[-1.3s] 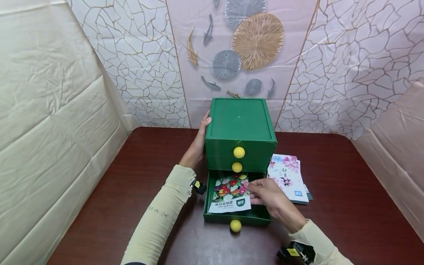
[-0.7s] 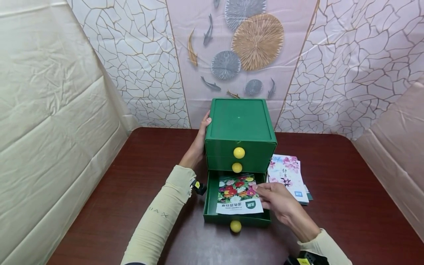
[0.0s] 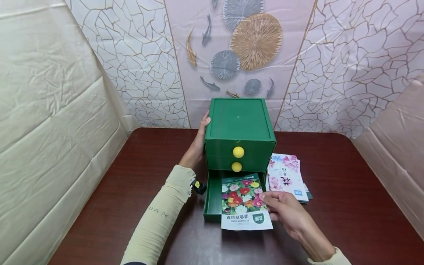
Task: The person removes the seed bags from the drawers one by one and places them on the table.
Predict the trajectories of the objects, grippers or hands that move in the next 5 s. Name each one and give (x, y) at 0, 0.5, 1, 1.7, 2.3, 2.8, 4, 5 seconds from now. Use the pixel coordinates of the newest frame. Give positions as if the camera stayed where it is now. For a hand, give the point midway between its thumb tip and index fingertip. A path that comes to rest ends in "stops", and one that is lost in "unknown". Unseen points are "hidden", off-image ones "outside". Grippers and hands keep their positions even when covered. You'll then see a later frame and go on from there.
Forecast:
colorful flower seed packet: (245, 202) (251, 206) (258, 208) (281, 204) (301, 196) (305, 181) (289, 174) (286, 178)
right hand: (261, 195) (267, 200) (275, 201) (300, 196) (320, 190) (324, 176) (308, 170) (308, 173)

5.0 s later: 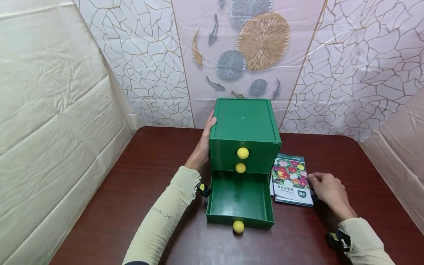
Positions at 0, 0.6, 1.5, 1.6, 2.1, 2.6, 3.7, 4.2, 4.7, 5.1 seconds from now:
right hand: (314, 176) (315, 171) (286, 186) (282, 188) (264, 205) (248, 219) (239, 229) (238, 231) (240, 230) (241, 228)

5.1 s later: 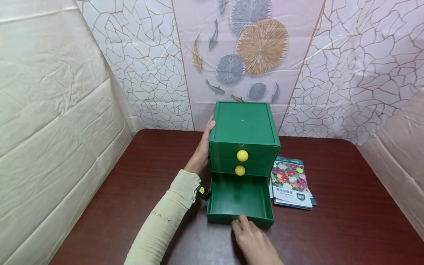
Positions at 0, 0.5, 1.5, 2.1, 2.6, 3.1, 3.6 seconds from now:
green drawer with yellow knob: (240, 201) (241, 197) (240, 189) (240, 187) (239, 184) (239, 181) (239, 179)
right hand: (240, 230) (242, 221) (244, 204) (243, 199) (243, 192) (242, 186) (242, 184)

